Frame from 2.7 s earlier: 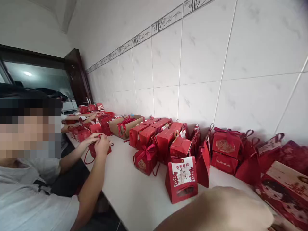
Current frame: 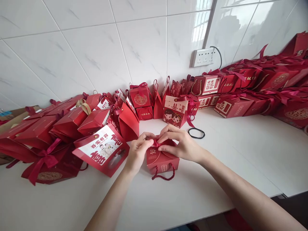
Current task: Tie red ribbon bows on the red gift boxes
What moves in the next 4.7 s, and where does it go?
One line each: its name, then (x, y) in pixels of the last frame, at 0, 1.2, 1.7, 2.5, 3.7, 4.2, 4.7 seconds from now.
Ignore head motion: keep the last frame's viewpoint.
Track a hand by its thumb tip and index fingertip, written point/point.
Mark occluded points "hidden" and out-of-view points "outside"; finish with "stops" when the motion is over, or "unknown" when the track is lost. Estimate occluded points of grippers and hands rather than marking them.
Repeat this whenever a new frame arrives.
left hand: (152, 140)/(153, 150) (146, 149)/(140, 152) (149, 153)/(143, 156) (149, 153)/(141, 156) (148, 157)/(138, 159) (146, 149)/(147, 157) (143, 134)/(147, 138)
right hand: (159, 148)/(159, 147) (170, 151)/(168, 154) (165, 149)/(183, 169) (167, 154)/(179, 162) (178, 157)/(183, 160) (175, 151)/(183, 157) (167, 132)/(171, 140)

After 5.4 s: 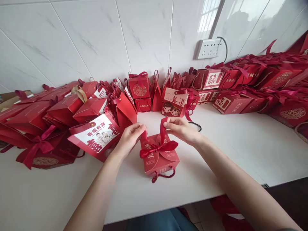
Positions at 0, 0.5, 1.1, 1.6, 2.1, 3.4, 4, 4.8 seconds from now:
red gift box with ribbon bow and rope handle: (160, 155) (160, 155) (161, 158) (160, 158) (161, 157) (160, 164) stops
left hand: (146, 125)/(145, 135) (150, 128)/(147, 134) (148, 127)/(146, 134) (151, 130)/(149, 135) (154, 133)/(152, 137) (144, 148)/(134, 166) (144, 154)/(138, 166) (139, 150)/(139, 152)
right hand: (163, 124)/(165, 129) (161, 126)/(163, 129) (165, 124)/(167, 129) (159, 128)/(161, 132) (156, 132)/(156, 131) (167, 136)/(182, 161) (172, 146)/(176, 154) (182, 154)/(178, 141)

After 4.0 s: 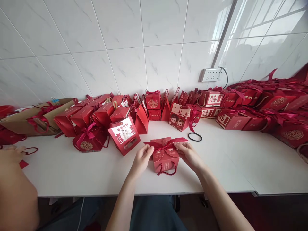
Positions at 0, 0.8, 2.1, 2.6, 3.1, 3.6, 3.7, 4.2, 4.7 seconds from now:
left hand: (154, 146)/(149, 156) (151, 144)/(150, 146) (157, 130)/(155, 135) (158, 130)/(155, 134) (160, 130)/(158, 135) (161, 130)/(159, 136) stops
right hand: (173, 143)/(177, 151) (180, 149)/(179, 142) (163, 132)/(167, 139) (165, 130)/(170, 137) (166, 131)/(169, 137) (165, 132)/(169, 136) stops

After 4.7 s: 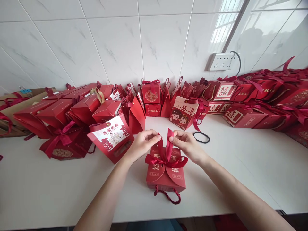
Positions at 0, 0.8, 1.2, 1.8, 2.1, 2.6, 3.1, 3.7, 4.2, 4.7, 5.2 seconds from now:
red gift box with ribbon bow and rope handle: (166, 169) (170, 171) (170, 172) (169, 171) (169, 171) (169, 172) (168, 170) (166, 169) (167, 172) (169, 172) (170, 173)
left hand: (163, 136)/(160, 141) (165, 142)/(165, 144) (165, 141)/(165, 144) (165, 141)/(164, 144) (165, 141)/(164, 145) (165, 141)/(164, 144) (164, 139)/(163, 144) (163, 136)/(161, 141) (163, 143)/(163, 147) (164, 147)/(161, 151) (166, 152)/(162, 153)
right hand: (169, 138)/(171, 143) (169, 142)/(173, 146) (166, 142)/(171, 146) (166, 142)/(171, 146) (166, 142)/(171, 146) (166, 142)/(170, 146) (165, 140)/(170, 145) (168, 137)/(174, 144) (162, 143)/(167, 150) (162, 147)/(165, 153) (161, 149)/(164, 155)

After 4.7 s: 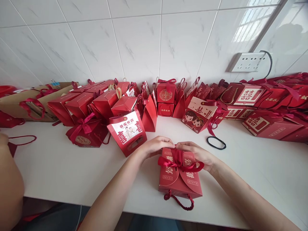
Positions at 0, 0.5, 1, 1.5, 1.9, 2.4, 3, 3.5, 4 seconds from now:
red gift box with ribbon bow and rope handle: (180, 172) (181, 173) (181, 174) (183, 166) (178, 144) (179, 137) (180, 135) (181, 137) (184, 139)
left hand: (177, 147)/(173, 149) (178, 151)/(174, 152) (177, 150)/(178, 145) (170, 139)/(169, 136) (161, 130)/(159, 127) (169, 138)/(165, 127) (172, 140)/(167, 126) (180, 143)/(165, 129) (167, 134)/(167, 134)
right hand: (174, 145)/(177, 152) (174, 147)/(176, 154) (177, 142)/(179, 148) (193, 148)/(189, 136) (176, 160)/(187, 125) (186, 140)/(189, 127) (177, 144)/(194, 121) (179, 142)/(193, 122) (186, 144)/(193, 119)

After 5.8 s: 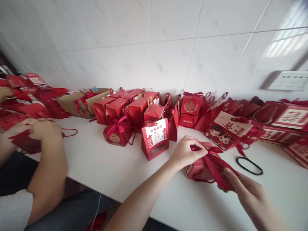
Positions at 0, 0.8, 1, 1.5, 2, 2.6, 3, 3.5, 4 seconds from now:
left hand: (208, 153)/(208, 151) (206, 150)/(205, 153) (205, 150)/(204, 153) (205, 151)/(205, 152) (205, 151)/(205, 152) (204, 150)/(204, 151) (204, 149)/(203, 151) (193, 134)/(190, 134) (198, 145)/(184, 151)
right hand: (224, 169)/(222, 186) (220, 173)/(223, 199) (222, 174)/(222, 200) (227, 179)/(218, 199) (221, 172)/(217, 201) (206, 176)/(200, 197) (226, 162)/(229, 185) (238, 144)/(239, 164) (215, 140)/(222, 154)

